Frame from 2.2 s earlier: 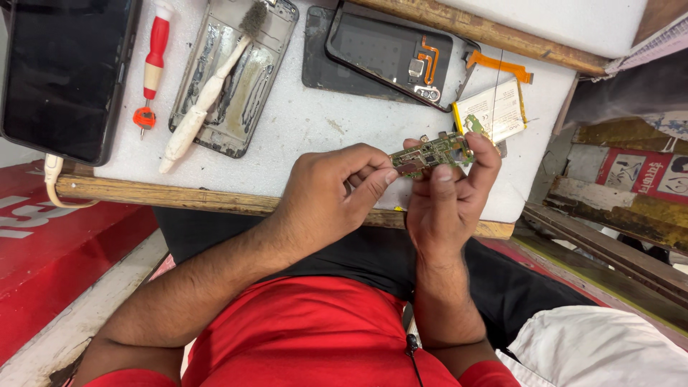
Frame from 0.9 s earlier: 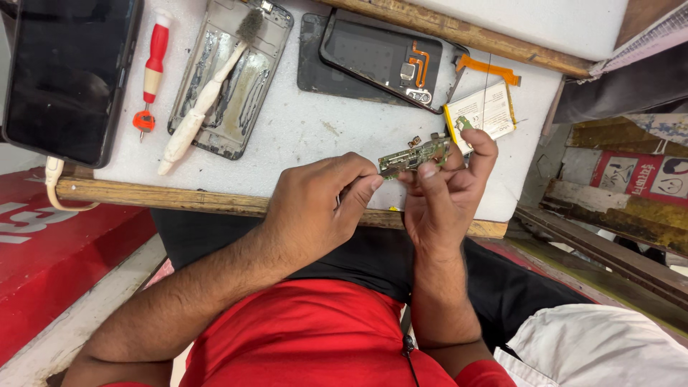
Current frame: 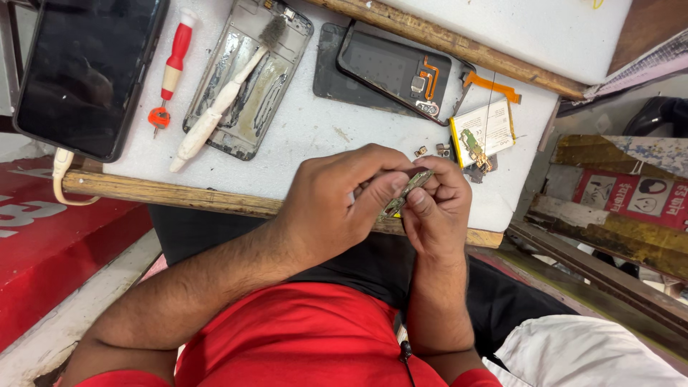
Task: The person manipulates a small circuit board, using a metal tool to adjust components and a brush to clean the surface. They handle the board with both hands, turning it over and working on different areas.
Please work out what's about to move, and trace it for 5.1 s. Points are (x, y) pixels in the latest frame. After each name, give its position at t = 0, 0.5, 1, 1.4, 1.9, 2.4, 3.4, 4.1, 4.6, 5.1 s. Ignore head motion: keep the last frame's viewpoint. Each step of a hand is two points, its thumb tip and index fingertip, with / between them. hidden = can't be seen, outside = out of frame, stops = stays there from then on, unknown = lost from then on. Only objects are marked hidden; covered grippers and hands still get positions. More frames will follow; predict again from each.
small green circuit board: (409, 190) (414, 192) (409, 188) (416, 187) (413, 180) (421, 175) (421, 173) (422, 175) (427, 183) (425, 182)
thin metal cutter blade: (393, 178) (391, 183) (395, 190) (405, 193) hidden hidden hidden hidden hidden hidden
left hand: (401, 180)/(401, 168) (387, 189)/(383, 179) (387, 195)/(385, 185) (392, 207)/(397, 195) (389, 189)/(397, 174) (401, 186)/(406, 169) (402, 176)/(404, 165) (404, 186)/(405, 172) (410, 195)/(406, 185) (412, 196)/(406, 180)
right hand: (415, 192)/(419, 160) (425, 191)/(427, 163) (415, 194)/(425, 169) (416, 195)/(425, 172) (410, 189)/(426, 172) (414, 185)/(433, 169) (409, 183)/(430, 167) (412, 187)/(429, 170) (419, 192)/(430, 174) (416, 192)/(429, 176)

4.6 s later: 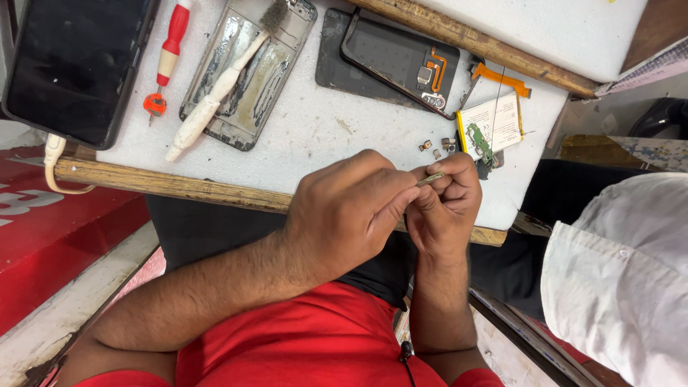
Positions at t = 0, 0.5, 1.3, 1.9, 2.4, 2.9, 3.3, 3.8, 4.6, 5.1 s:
small green circuit board: (430, 180) (428, 179) (408, 170) (404, 173) (396, 180) (395, 181) (414, 182) (414, 189) (418, 175) (419, 173)
left hand: (414, 192)/(410, 182) (416, 194)/(410, 177) (394, 165)/(379, 161) (389, 170)/(377, 160) (391, 167)/(374, 167) (392, 169)/(377, 166) (396, 201)/(391, 186) (382, 195)/(396, 188) (388, 185)/(388, 179) (388, 184)/(400, 171)
right hand: (422, 189)/(434, 171) (418, 189)/(433, 172) (401, 177)/(416, 160) (397, 179)/(410, 161) (402, 180)/(410, 162) (402, 181)/(411, 163) (409, 188)/(418, 173) (406, 194)/(414, 182) (413, 183)/(425, 166) (411, 182)/(423, 166)

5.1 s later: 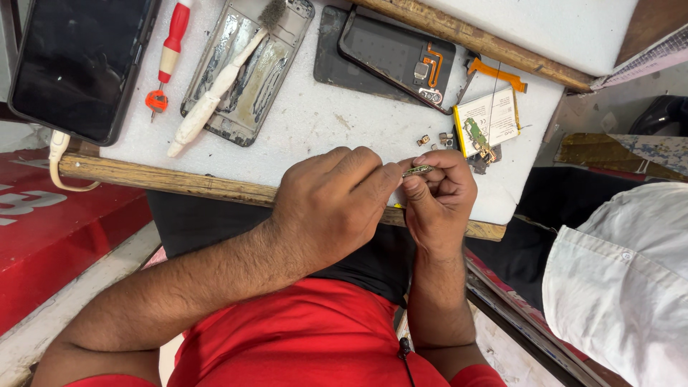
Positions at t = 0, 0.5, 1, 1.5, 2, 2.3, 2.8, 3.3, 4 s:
small green circuit board: (417, 170) (412, 176) (417, 171) (408, 158) (395, 166) (401, 163) (403, 163) (399, 160) (390, 155)
left hand: (386, 179)/(399, 166) (388, 179)/(376, 185) (389, 176)/(388, 171) (380, 181)/(379, 173) (357, 174)/(366, 159) (373, 173)/(374, 165) (378, 170)/(380, 167) (379, 156)/(375, 162) (372, 161)/(368, 151)
right hand: (410, 179)/(421, 163) (407, 180)/(418, 169) (408, 177)/(421, 163) (398, 168)/(414, 160) (392, 169)/(409, 166) (394, 168)/(411, 165) (393, 166)/(412, 167) (393, 162)/(403, 166) (383, 159)/(390, 159)

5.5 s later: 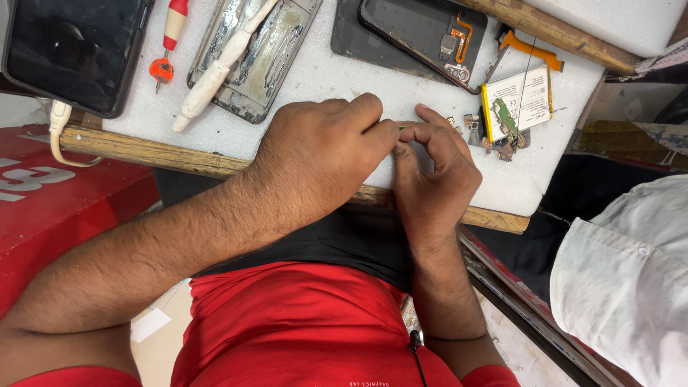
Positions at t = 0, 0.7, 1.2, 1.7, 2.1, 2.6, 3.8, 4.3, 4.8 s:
small green circuit board: (402, 128) hidden hidden (371, 126) (388, 127) (397, 127) (404, 123) (389, 133) (402, 134)
left hand: (375, 144)/(377, 133) (388, 140)/(387, 111) (404, 108)/(390, 78) (320, 147)/(316, 142) (353, 141)/(373, 122) (368, 145)/(375, 135) (373, 130)/(373, 112) (363, 137)/(382, 120) (364, 143)/(372, 121)

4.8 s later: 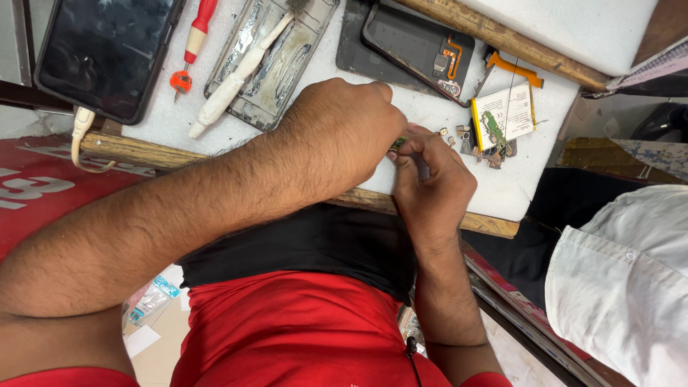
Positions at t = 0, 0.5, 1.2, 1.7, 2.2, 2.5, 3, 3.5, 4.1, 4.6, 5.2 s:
small green circuit board: (399, 144) (398, 140) (404, 135) (373, 146) (362, 150) (361, 151) (362, 159) (372, 156) (390, 147) (395, 148) (394, 153)
left hand: (364, 153)/(372, 132) (360, 150)/(379, 131) (380, 136)/(377, 106) (368, 170)/(362, 150) (358, 166)/(346, 161) (359, 167)/(345, 163) (352, 162)/(340, 156) (366, 160)/(347, 161) (385, 155)/(368, 157) (388, 157)/(375, 155) (388, 165)/(393, 140)
right hand: (400, 146)/(406, 147) (404, 150)/(408, 151) (413, 131)/(424, 104) (380, 150)/(389, 138) (370, 152)/(375, 151) (371, 152)/(375, 151) (378, 151)/(380, 145) (379, 158)/(389, 154) (399, 145)/(404, 146) (401, 152)/(411, 156) (411, 157)/(413, 162)

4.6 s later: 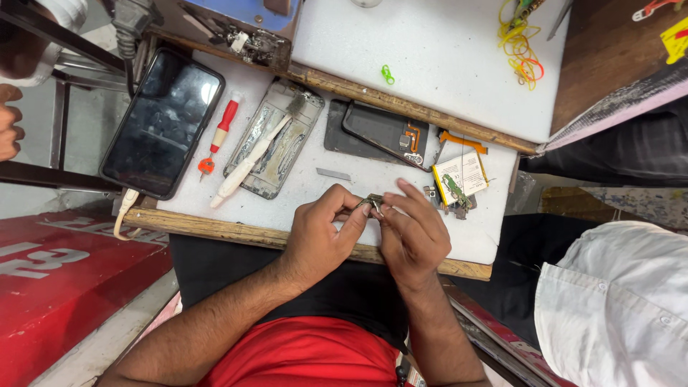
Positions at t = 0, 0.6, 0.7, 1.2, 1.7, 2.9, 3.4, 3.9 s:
small green circuit board: (372, 202) (373, 206) (371, 206) (379, 197) (377, 203) (357, 193) (360, 191) (350, 193)
left hand: (367, 209)/(357, 209) (368, 215)/(370, 196) (368, 215)/(369, 193) (368, 216)/(373, 188) (356, 212)/(357, 197) (352, 200)/(359, 183) (351, 203)/(359, 185) (343, 204)/(347, 187)
right hand: (377, 205)/(385, 207) (386, 208)/(387, 212) (387, 209)/(387, 210) (380, 201)/(387, 201) (385, 215)/(383, 222) unknown

